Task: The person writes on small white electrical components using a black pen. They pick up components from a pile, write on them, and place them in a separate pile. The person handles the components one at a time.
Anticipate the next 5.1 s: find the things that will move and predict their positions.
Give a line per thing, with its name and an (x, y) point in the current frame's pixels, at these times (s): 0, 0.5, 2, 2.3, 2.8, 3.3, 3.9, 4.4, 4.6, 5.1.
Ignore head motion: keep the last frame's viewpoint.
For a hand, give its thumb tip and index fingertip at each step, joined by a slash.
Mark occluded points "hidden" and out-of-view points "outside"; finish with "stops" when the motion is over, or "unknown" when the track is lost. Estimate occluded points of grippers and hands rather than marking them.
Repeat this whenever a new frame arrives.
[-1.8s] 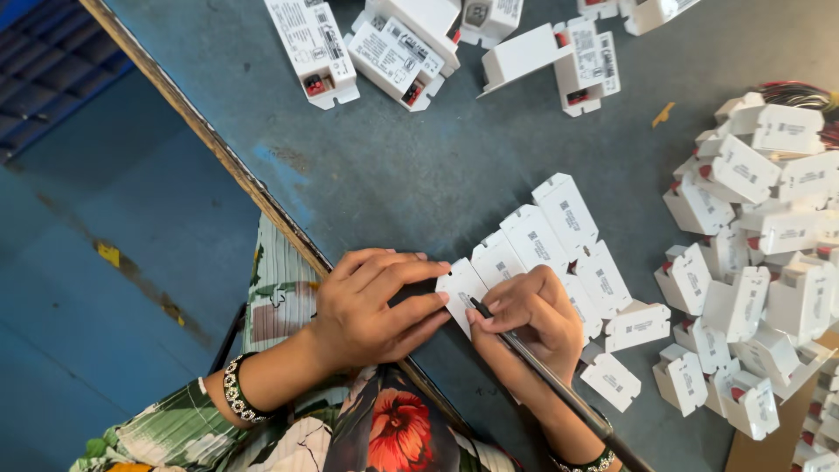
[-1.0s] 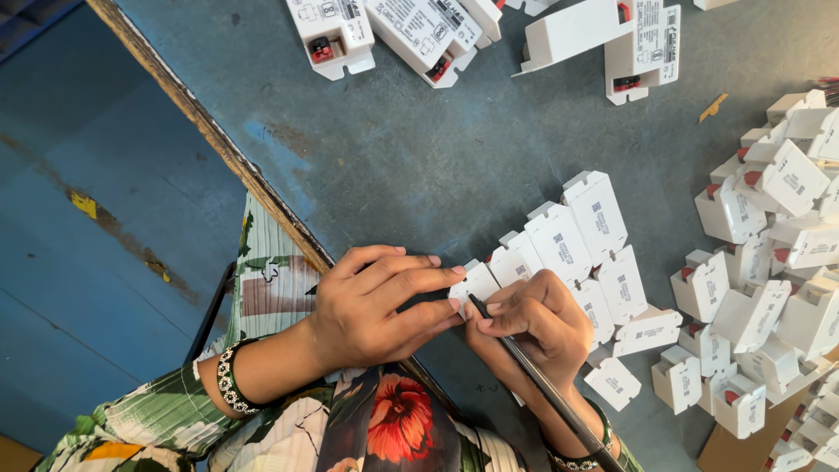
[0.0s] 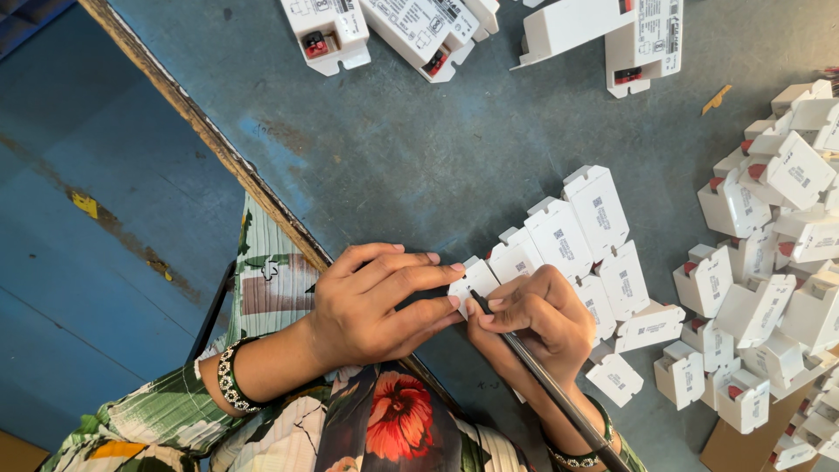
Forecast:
black pen: (553, 389) (550, 394) (564, 390) (625, 379) (608, 378) (604, 376) (606, 372) stops
left hand: (455, 311)/(448, 298) (452, 314)/(445, 303) (464, 315)/(455, 304) (478, 349)/(483, 275) (483, 340)/(508, 256) (483, 336)/(507, 256) stops
right hand: (470, 307)/(500, 322) (467, 311)/(497, 326) (483, 309)/(513, 327) (531, 306)/(560, 315) (519, 298)/(548, 309) (514, 298)/(544, 307) (519, 294)/(547, 304) (521, 292)/(549, 302) stops

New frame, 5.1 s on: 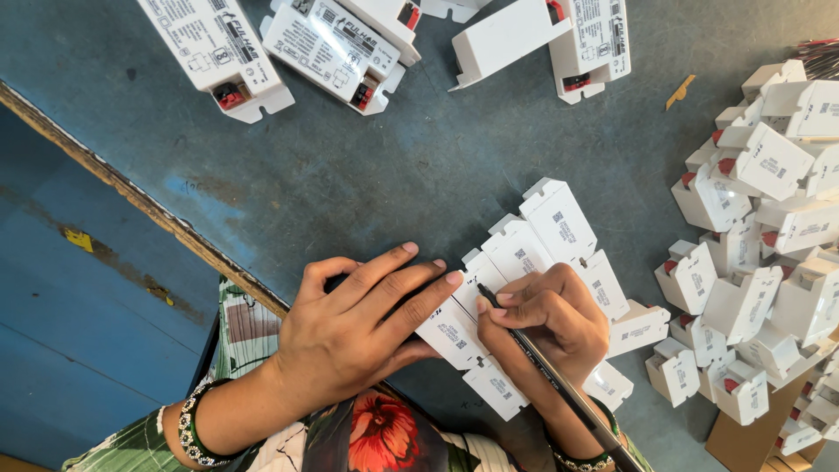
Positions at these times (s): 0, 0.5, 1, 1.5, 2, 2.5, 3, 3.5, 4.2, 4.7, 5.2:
black pen: (561, 383) (563, 381) (643, 396) (621, 361) (617, 360) (622, 357) (624, 354) (622, 351) (623, 350) (628, 350) (677, 330)
left hand: (441, 354)/(453, 275) (441, 353)/(452, 274) (464, 391)/(457, 249) (494, 375)/(491, 245) (495, 368)/(489, 246) (493, 366)/(488, 247) (492, 363)/(488, 246) (492, 362)/(486, 246) (491, 360)/(486, 245) (493, 361)/(487, 246) (515, 340)/(512, 206)
right hand: (478, 306)/(506, 318) (480, 303)/(506, 315) (537, 304)/(566, 321) (511, 280)/(545, 286) (511, 279)/(543, 284) (513, 274)/(544, 281) (518, 273)/(547, 279) (517, 271)/(546, 275) (517, 270)/(546, 275) (520, 266)/(548, 273) (560, 241)/(587, 257)

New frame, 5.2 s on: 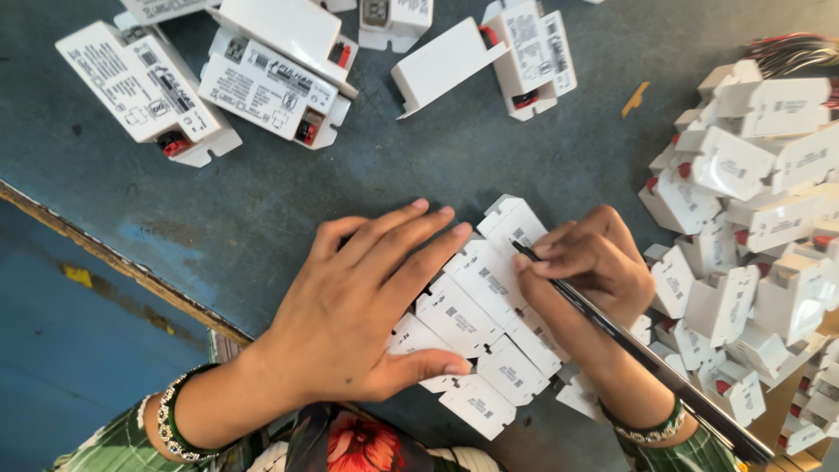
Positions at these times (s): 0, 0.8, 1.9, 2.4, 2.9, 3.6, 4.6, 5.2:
black pen: (634, 347) (620, 334) (633, 335) (631, 333) (636, 330) (639, 327) outside outside
left hand: (465, 370)/(455, 235) (490, 335)/(477, 224) (490, 332)/(478, 224) (493, 332)/(481, 224) (496, 333)/(484, 224) (498, 332)/(485, 224) (445, 443)/(449, 397) (438, 437)/(452, 428)
right hand: (519, 261)/(544, 277) (507, 251)/(533, 262) (518, 246)/(543, 259) (517, 249)/(541, 257) (520, 243)/(546, 254) (525, 242)/(552, 253) (546, 375)/(574, 395) (475, 432)/(501, 450)

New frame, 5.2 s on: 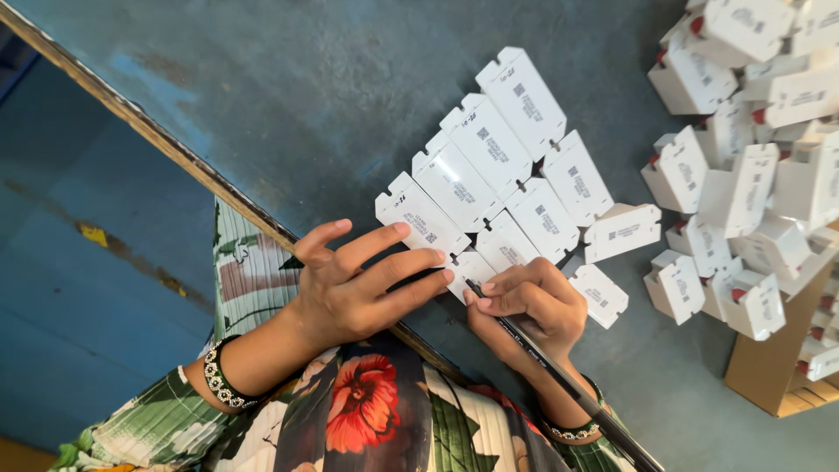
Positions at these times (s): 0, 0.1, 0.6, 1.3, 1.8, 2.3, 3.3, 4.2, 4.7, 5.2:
black pen: (565, 380) (560, 378) (548, 372) (544, 368) (544, 366) (544, 363) (542, 362) (573, 335) stops
left hand: (428, 284)/(443, 276) (429, 285)/(443, 276) (430, 284)/(443, 274) (426, 283)/(440, 271) (422, 281)/(438, 268) (421, 281)/(438, 268) (421, 279)/(436, 268) (471, 311)/(463, 234) stops
right hand: (468, 297)/(494, 308) (468, 300)/(492, 309) (464, 298)/(486, 306) (462, 294)/(484, 304) (463, 292)/(486, 301) (461, 286)/(486, 298) (461, 285)/(484, 296) (483, 262)/(510, 271) stops

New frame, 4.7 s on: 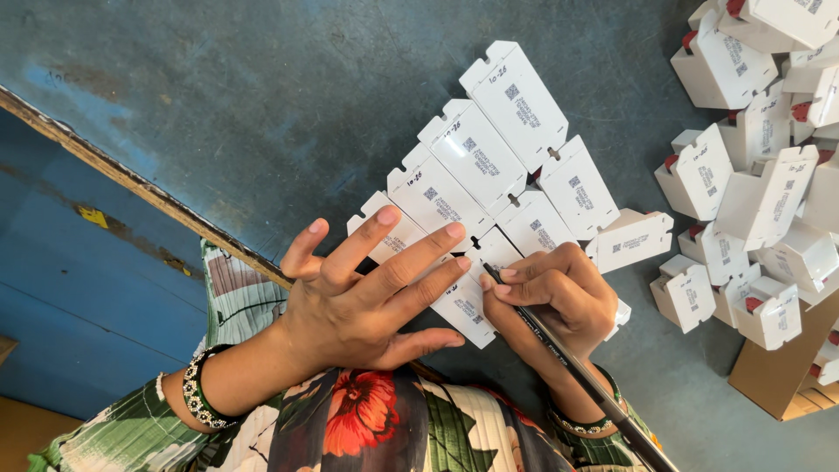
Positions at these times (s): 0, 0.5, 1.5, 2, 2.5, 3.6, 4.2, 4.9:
black pen: (579, 371) (581, 369) (588, 367) (587, 368) (590, 365) (641, 332) stops
left hand: (468, 339)/(461, 261) (467, 340)/(461, 262) (468, 338)/(461, 261) (462, 337)/(462, 261) (470, 339)/(462, 261) (516, 314)/(503, 218) (523, 306)/(506, 214) (525, 304)/(509, 213)
right hand: (484, 283)/(512, 295) (486, 283)/(514, 295) (494, 278)/(521, 294) (493, 277)/(519, 294) (497, 275)/(522, 289) (530, 238)/(561, 251) stops

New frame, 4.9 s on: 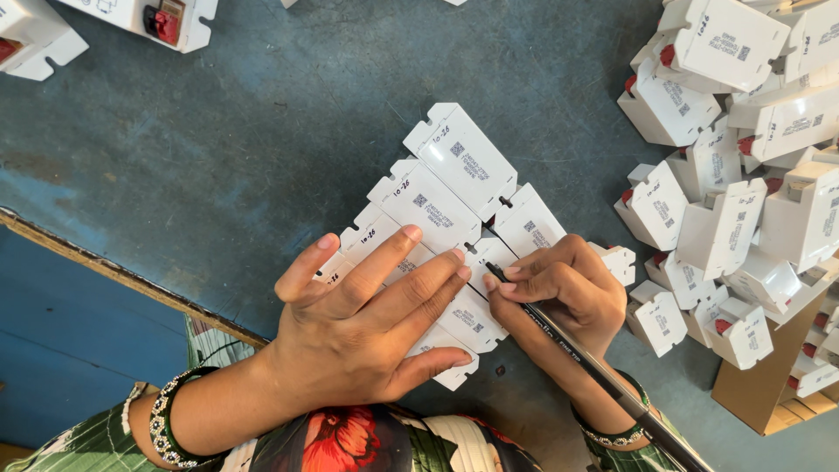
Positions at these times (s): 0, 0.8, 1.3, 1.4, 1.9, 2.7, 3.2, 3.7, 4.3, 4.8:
black pen: (596, 371) (602, 370) (601, 369) (601, 369) (604, 367) (643, 334) (636, 326) (644, 329) stops
left hand: (476, 355)/(457, 265) (477, 361)/(460, 275) (476, 357)/(459, 272) (476, 357)/(460, 271) (477, 357)/(459, 271) (501, 320)/(486, 218) (503, 305)/(486, 209) stops
right hand: (489, 283)/(519, 295) (497, 288)/(521, 292) (493, 285)/(517, 289) (494, 286)/(517, 290) (496, 281)/(520, 285) (526, 246)/(549, 255) (517, 244)/(542, 248) (523, 240)/(546, 249) stops

